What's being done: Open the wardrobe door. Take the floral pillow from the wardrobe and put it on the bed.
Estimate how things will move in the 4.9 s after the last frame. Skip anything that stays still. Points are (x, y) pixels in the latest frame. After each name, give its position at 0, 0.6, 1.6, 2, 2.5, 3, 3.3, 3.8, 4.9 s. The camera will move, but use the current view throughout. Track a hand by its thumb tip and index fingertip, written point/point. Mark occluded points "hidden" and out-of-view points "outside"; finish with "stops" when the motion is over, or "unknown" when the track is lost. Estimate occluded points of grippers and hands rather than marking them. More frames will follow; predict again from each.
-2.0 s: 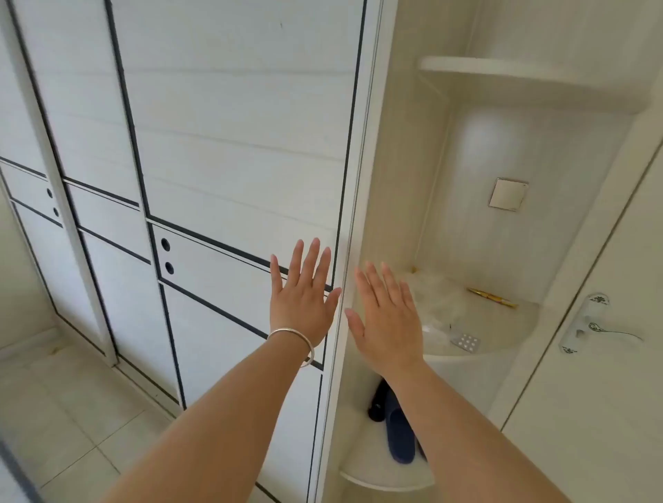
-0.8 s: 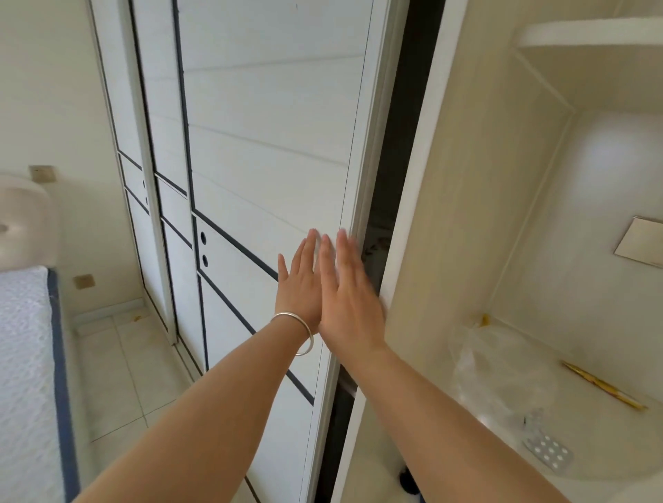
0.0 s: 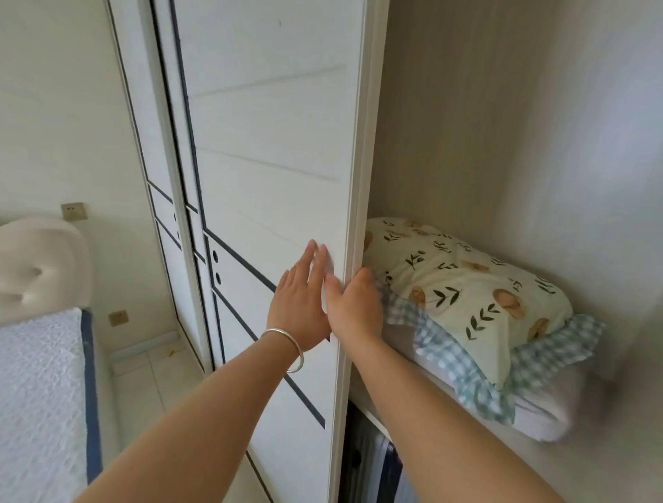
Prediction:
white sliding wardrobe door: (267, 207) (228, 190) (202, 178) (203, 178) (261, 249) stops
floral pillow with checked ruffle: (461, 296) (461, 296) (461, 296) (461, 296) (461, 296) (461, 296) (461, 296) (461, 314) (448, 331)
left hand: (340, 297)/(320, 242) (278, 250)/(263, 213) (244, 232)/(235, 202) (243, 232)/(236, 202) (278, 233)/(285, 215) (355, 281)/(366, 259) (377, 271)/(374, 256) (388, 242)/(358, 246) (387, 243)/(368, 257)
right hand: (331, 271)/(351, 279) (270, 239)/(291, 237) (242, 223)/(261, 222) (242, 223)/(261, 225) (281, 228)/(283, 229) (361, 260)/(363, 261) (384, 264)/(388, 258) (433, 235)/(444, 230) (442, 239)/(459, 254)

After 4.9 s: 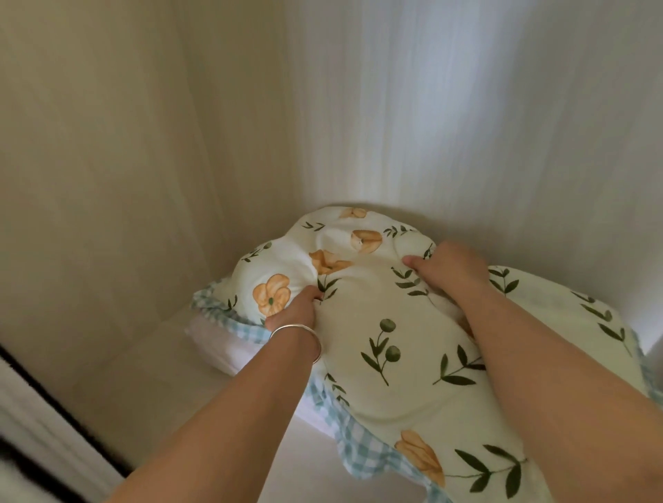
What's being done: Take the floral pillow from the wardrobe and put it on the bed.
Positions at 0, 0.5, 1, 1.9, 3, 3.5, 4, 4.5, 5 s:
floral pillow with checked ruffle: (414, 347) (413, 416) hidden hidden hidden outside outside outside outside
left hand: (320, 288)/(292, 311) (293, 274)/(287, 278) (240, 295)/(217, 304) unknown
right hand: (405, 254)/(435, 272) (428, 240)/(461, 264) (512, 177)/(470, 230) unknown

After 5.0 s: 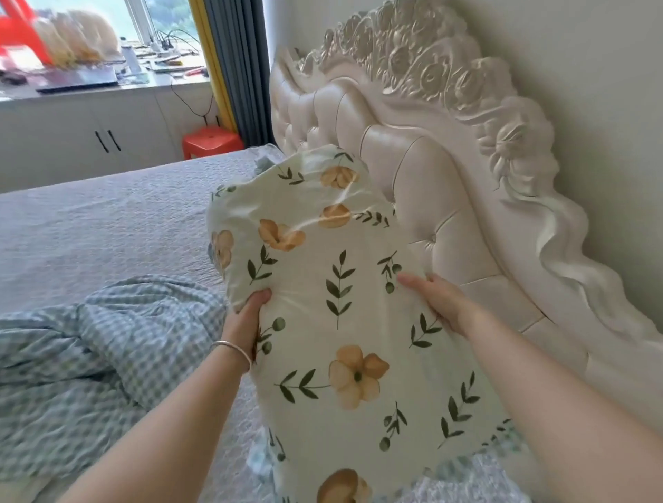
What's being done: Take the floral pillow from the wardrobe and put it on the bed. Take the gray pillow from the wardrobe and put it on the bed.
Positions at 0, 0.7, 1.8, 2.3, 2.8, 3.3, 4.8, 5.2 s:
floral pillow with checked ruffle: (347, 337) (363, 343) (253, 393) stops
left hand: (272, 290)/(263, 291) (324, 315)/(311, 322) (354, 349)/(342, 326) (195, 405)/(195, 396) unknown
right hand: (393, 277)/(395, 283) (381, 311)/(388, 312) (363, 339)/(364, 321) (249, 369)/(254, 372) outside unknown

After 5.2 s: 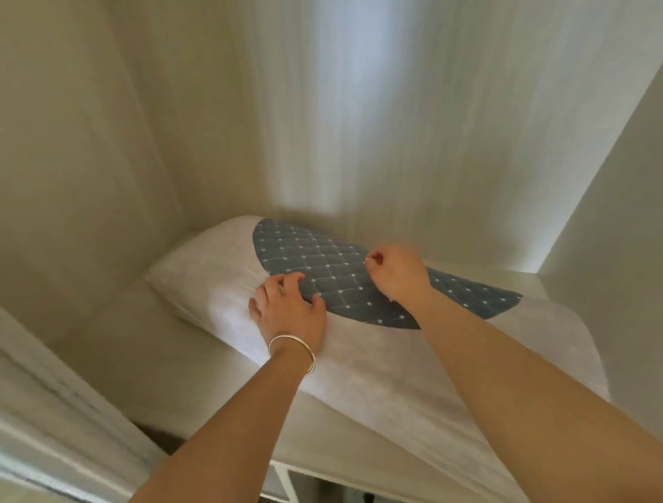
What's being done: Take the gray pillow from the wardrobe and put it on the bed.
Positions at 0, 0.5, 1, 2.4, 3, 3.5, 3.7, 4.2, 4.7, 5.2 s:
gray pillow with quilted patch: (363, 327) (375, 336) (362, 333) (368, 316) outside hidden hidden hidden hidden hidden
left hand: (314, 294)/(300, 276) (298, 296)/(237, 344) (293, 301)/(303, 329) (261, 273)/(246, 263) unknown
right hand: (374, 255)/(367, 264) (354, 262)/(361, 248) (354, 250)/(368, 271) (466, 206)/(441, 232) outside/(470, 322) unknown

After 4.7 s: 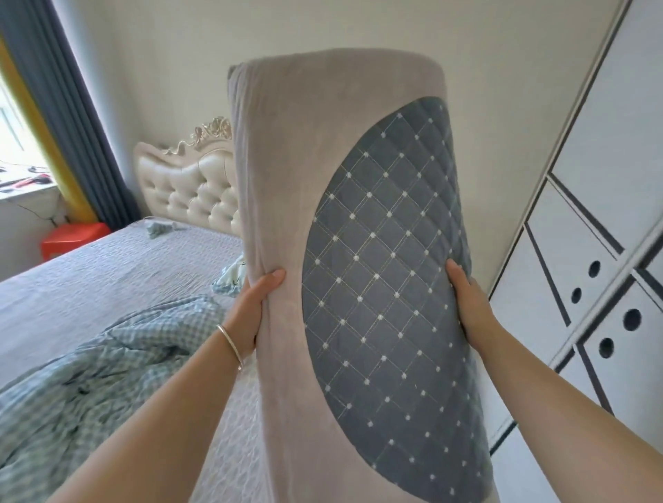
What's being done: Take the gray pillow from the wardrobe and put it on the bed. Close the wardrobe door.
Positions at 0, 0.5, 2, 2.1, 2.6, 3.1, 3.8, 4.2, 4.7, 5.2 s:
gray pillow with quilted patch: (357, 296) (364, 238) (311, 244) (306, 249) (300, 267) (301, 257) stops
left hand: (285, 275)/(289, 280) (319, 210)/(314, 225) (280, 233)/(288, 235) (277, 238)/(283, 241) (274, 254)/(277, 260) (291, 244)/(275, 248) (301, 237)/(288, 235) (313, 230)/(302, 223) (392, 213)/(387, 201) (531, 241)/(540, 225)
right hand: (447, 256)/(438, 270) (409, 199)/(408, 221) (305, 214)/(310, 226) (302, 221)/(307, 233) (303, 242)/(309, 251) (295, 243)/(291, 238) (305, 235)/(299, 234) (316, 231)/(314, 225) (405, 211)/(410, 201) (545, 247)/(557, 238)

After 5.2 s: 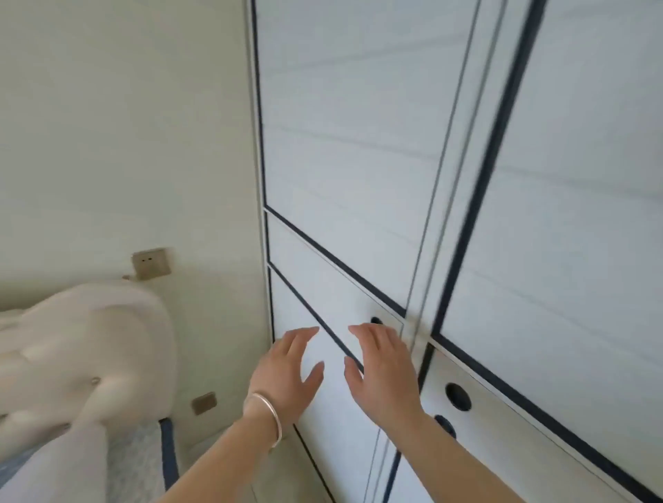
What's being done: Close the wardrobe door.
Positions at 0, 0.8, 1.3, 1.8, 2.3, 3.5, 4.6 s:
white sliding wardrobe door: (570, 290) outside hidden hidden hidden hidden hidden
left hand: (320, 354)/(315, 319) outside unknown

